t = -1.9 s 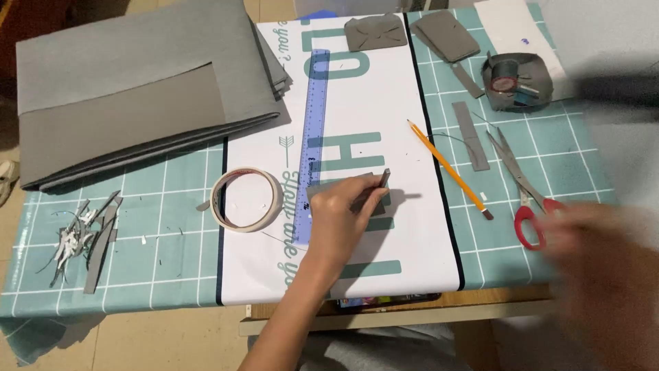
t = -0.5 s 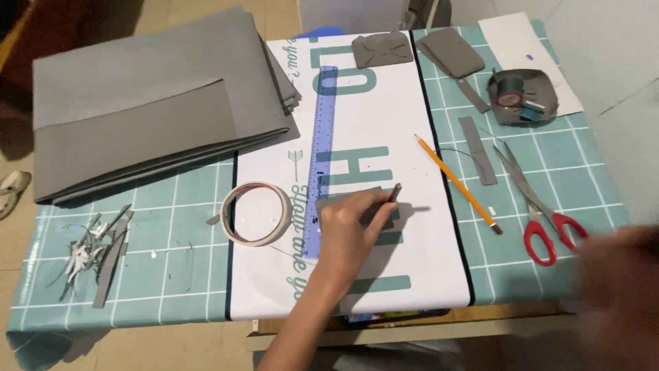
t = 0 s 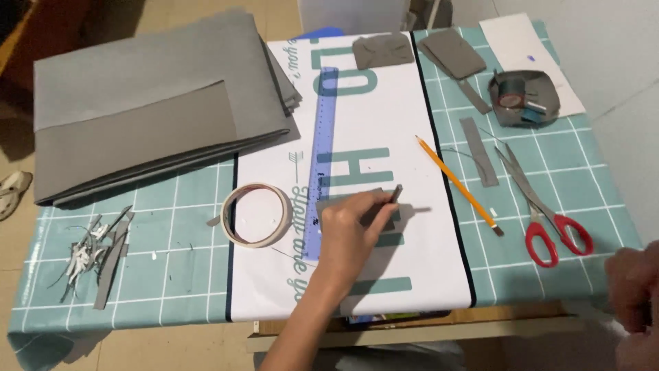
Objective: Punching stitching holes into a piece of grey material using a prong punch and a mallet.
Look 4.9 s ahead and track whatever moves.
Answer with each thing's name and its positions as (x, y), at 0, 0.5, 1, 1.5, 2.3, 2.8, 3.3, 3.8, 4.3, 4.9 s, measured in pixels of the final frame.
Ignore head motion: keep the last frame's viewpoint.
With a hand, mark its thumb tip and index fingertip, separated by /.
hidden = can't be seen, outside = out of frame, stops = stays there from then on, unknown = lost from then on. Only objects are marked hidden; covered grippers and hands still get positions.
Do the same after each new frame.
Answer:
small black mallet: hidden (505, 183) (458, 206) (453, 209) (435, 167) stops
metal prong punch: (395, 194) (398, 201) (399, 193) (399, 196) (401, 193) (400, 190) (418, 198) (442, 189) (423, 193) (419, 194)
left hand: (395, 206)/(391, 195) (397, 209)/(391, 200) (399, 206)/(393, 197) (400, 210)/(394, 199) (388, 203)/(392, 199) (389, 199)/(390, 202) (376, 231)/(381, 219) (373, 228)/(381, 224) stops
right hand: (615, 358)/(644, 332) (549, 292)/(543, 293) (493, 264)/(499, 260) (498, 258)/(495, 257) (386, 197)/(388, 187) (387, 197)/(387, 190) (399, 204)/(402, 202) (419, 188)/(425, 216) (404, 195)/(412, 198) (401, 197)/(411, 196)

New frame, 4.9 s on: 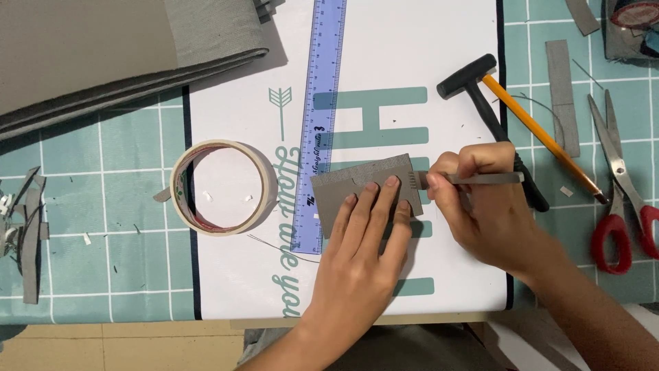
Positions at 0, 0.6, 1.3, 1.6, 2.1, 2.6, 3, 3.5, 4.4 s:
small black mallet: (494, 127) (494, 127) (494, 127) (494, 127) (494, 127) (508, 141) (554, 212) (541, 206) hidden
metal prong punch: (470, 179) (468, 183) (466, 180) (463, 175) (457, 177) (441, 183) (446, 192) (428, 187) (434, 174)
left hand: (396, 223)/(401, 214) (396, 223)/(401, 214) (395, 224)/(401, 214) (397, 225)/(401, 210) (443, 190)/(450, 178) (439, 194)/(442, 179) (441, 205)/(444, 187) (431, 200)/(432, 182) (431, 197)/(430, 176)
right hand: (437, 178)/(456, 183) (435, 179)/(454, 187) (433, 178)/(451, 184) (431, 177)/(437, 189) (442, 190)/(446, 184) (539, 182)/(551, 160) (596, 258)/(598, 225) (618, 269)/(600, 244) outside

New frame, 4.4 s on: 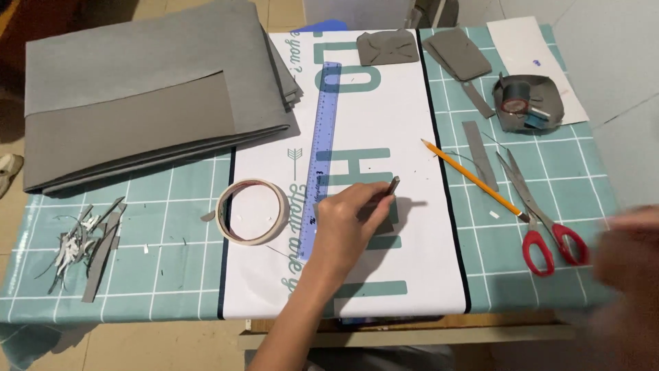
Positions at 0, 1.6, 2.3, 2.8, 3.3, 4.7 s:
small black mallet: hidden hidden (610, 168) (484, 204) (455, 211) (444, 168)
right hand: (567, 267)/(578, 220) (597, 323)/(602, 321) (563, 308)/(561, 297) (543, 304)/(530, 268) (545, 291)/(523, 272) (442, 207)/(459, 180)

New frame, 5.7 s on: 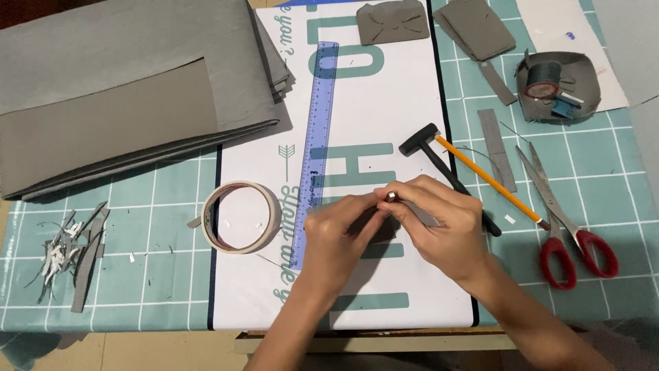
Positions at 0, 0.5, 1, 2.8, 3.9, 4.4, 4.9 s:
metal prong punch: (391, 198) (395, 198) (398, 199) (444, 191) (441, 190) (435, 188) (420, 192)
left hand: (386, 212)/(384, 198) (387, 209)/(386, 201) (378, 211)/(381, 206) (365, 346)/(341, 300) unknown
right hand: (384, 195)/(379, 190) (386, 200)/(381, 192) (380, 200)/(376, 202) (421, 195)/(447, 187) (419, 193)/(436, 174) (414, 192)/(431, 174) (402, 199)/(419, 188)

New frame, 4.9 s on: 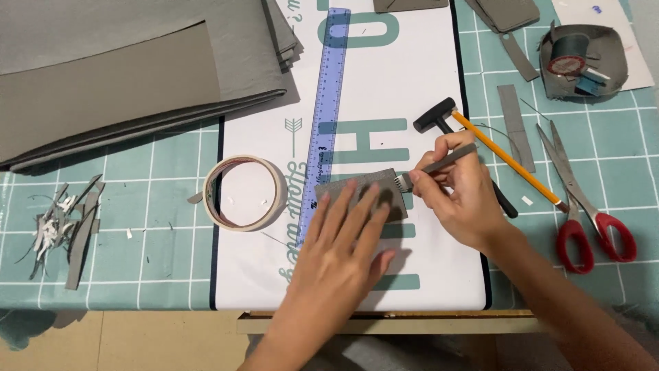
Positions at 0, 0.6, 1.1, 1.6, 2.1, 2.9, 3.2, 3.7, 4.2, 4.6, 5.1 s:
metal prong punch: (437, 166) (435, 171) (435, 169) (437, 175) (438, 182) (433, 176) (425, 182) (406, 169) (418, 170) (407, 178) (392, 174)
left hand: (393, 253)/(386, 211) (397, 233)/(380, 192) (390, 227)/(378, 190) (388, 226)/(378, 190) (388, 226)/(378, 190) (418, 176)/(420, 171) (435, 192)/(430, 174) (408, 181)/(408, 165) (403, 181)/(401, 179) (353, 205)/(355, 188) (399, 182)/(393, 174)
right hand: (417, 174)/(436, 161) (413, 176)/(417, 191) (412, 174)/(434, 168) (412, 178)/(431, 176) (412, 180)/(421, 198) (420, 197)/(420, 183) (422, 198)/(422, 200) (416, 189)/(418, 167) (402, 173)/(402, 170) (402, 174)/(406, 172) (418, 195)/(437, 142)

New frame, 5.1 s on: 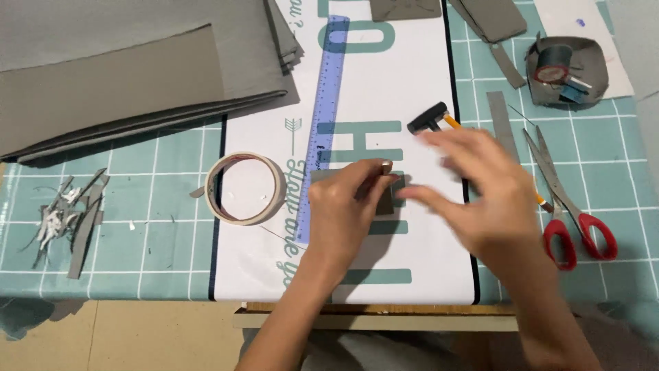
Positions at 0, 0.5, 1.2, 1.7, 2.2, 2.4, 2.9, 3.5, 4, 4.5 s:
small black mallet: (435, 126) (455, 152) (469, 185) (482, 184) (647, 84) (551, 119) (615, 135) outside (513, 124) (466, 129)
metal prong punch: (385, 169) (386, 172) (390, 170) (392, 171) (398, 174) (394, 174) (392, 166) stops
right hand: (409, 189)/(426, 139) (474, 176)/(487, 171) (515, 230)/(507, 220) (536, 242)/(520, 233) (564, 251)/(541, 231) (547, 243)/(530, 234) (630, 221)/(605, 235) (556, 239)/(553, 244) (529, 174)/(513, 161) (389, 180)/(392, 146)

